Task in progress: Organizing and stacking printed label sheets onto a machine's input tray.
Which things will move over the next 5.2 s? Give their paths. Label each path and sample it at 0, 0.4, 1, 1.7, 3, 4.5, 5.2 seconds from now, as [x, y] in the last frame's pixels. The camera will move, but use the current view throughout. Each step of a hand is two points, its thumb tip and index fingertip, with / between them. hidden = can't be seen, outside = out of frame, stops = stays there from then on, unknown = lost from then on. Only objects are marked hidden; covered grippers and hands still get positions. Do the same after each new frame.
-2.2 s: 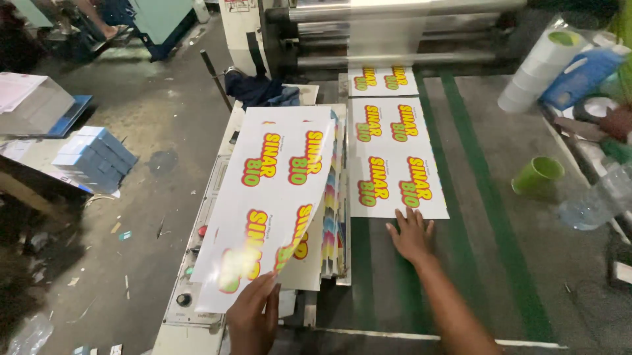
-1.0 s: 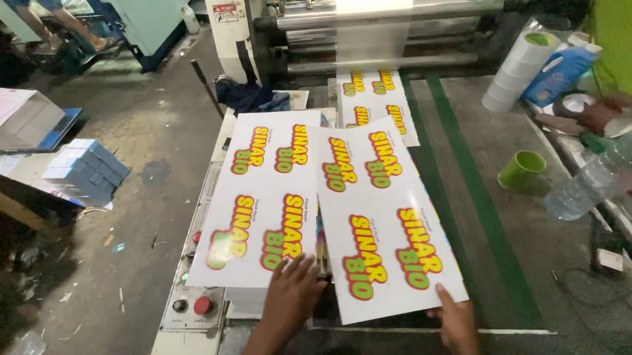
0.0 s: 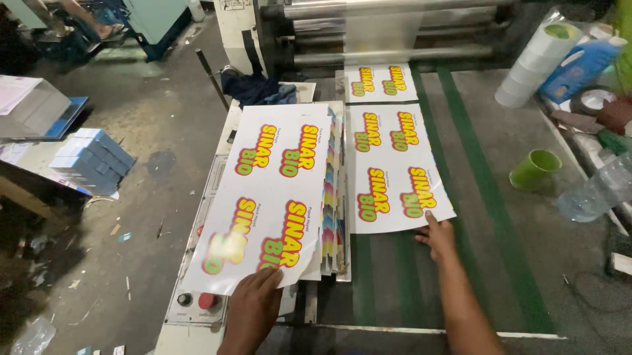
SINAR BIO label sheet: [395, 168] [395, 148] [395, 148] [395, 148] [395, 148] hidden hidden
SINAR BIO label sheet: [269, 192] [292, 211] [353, 236] [418, 233] [374, 94] stops
SINAR BIO label sheet: hidden [220, 236] [220, 236] [273, 189] [296, 234] [315, 171] [315, 171]
SINAR BIO label sheet: hidden hidden hidden hidden [230, 201] [264, 192] [305, 291]
left hand: [277, 290]/[278, 274] [319, 298]/[321, 280] [316, 294]/[310, 271] [280, 285]/[281, 276] [360, 317]/[359, 298] [275, 279]/[273, 271] outside/[360, 341]
right hand: [429, 215]/[428, 214] [389, 285]/[382, 276] [433, 299]/[428, 293] [474, 306]/[472, 304] [370, 310]/[363, 302] [439, 273]/[438, 266] [378, 342]/[369, 331]

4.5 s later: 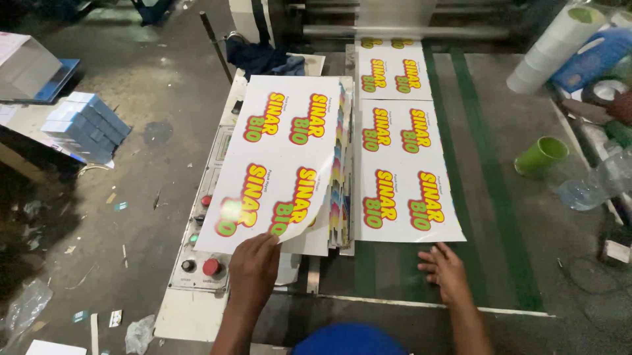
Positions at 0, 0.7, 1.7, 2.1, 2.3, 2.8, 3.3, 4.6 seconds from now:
SINAR BIO label sheet: [276, 158] [323, 242] [403, 268] [394, 219] [401, 112] stops
SINAR BIO label sheet: hidden [248, 167] [270, 173] [264, 179] [259, 185] [304, 232] [393, 241] [438, 248]
SINAR BIO label sheet: hidden hidden hidden hidden hidden [204, 223] [204, 223] [258, 236]
left hand: [279, 247]/[277, 239] [356, 330]/[358, 308] [285, 259]/[285, 252] [280, 258]/[280, 249] [276, 255]/[275, 248] [366, 311]/[360, 292] [303, 263]/[297, 245] [294, 274]/[293, 260]
right hand: [433, 251]/[432, 246] [373, 312]/[365, 302] [457, 341]/[454, 337] [436, 262]/[434, 261] [440, 269]/[440, 262] [377, 295]/[367, 287] [445, 299]/[444, 288] [443, 295]/[444, 284]

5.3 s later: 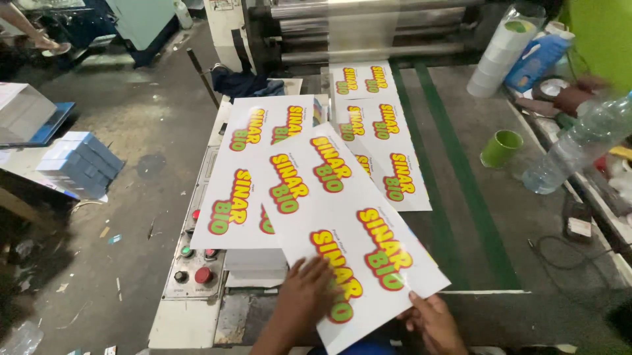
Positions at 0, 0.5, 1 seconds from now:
SINAR BIO label sheet: [346, 232] [418, 235] [410, 235]
SINAR BIO label sheet: [252, 166] [266, 164] [268, 167]
left hand: [337, 291]/[330, 270] [284, 257]/[283, 244] [287, 250]/[285, 244]
right hand: [411, 295]/[403, 291] [464, 314]/[463, 305] [452, 319]/[450, 310]

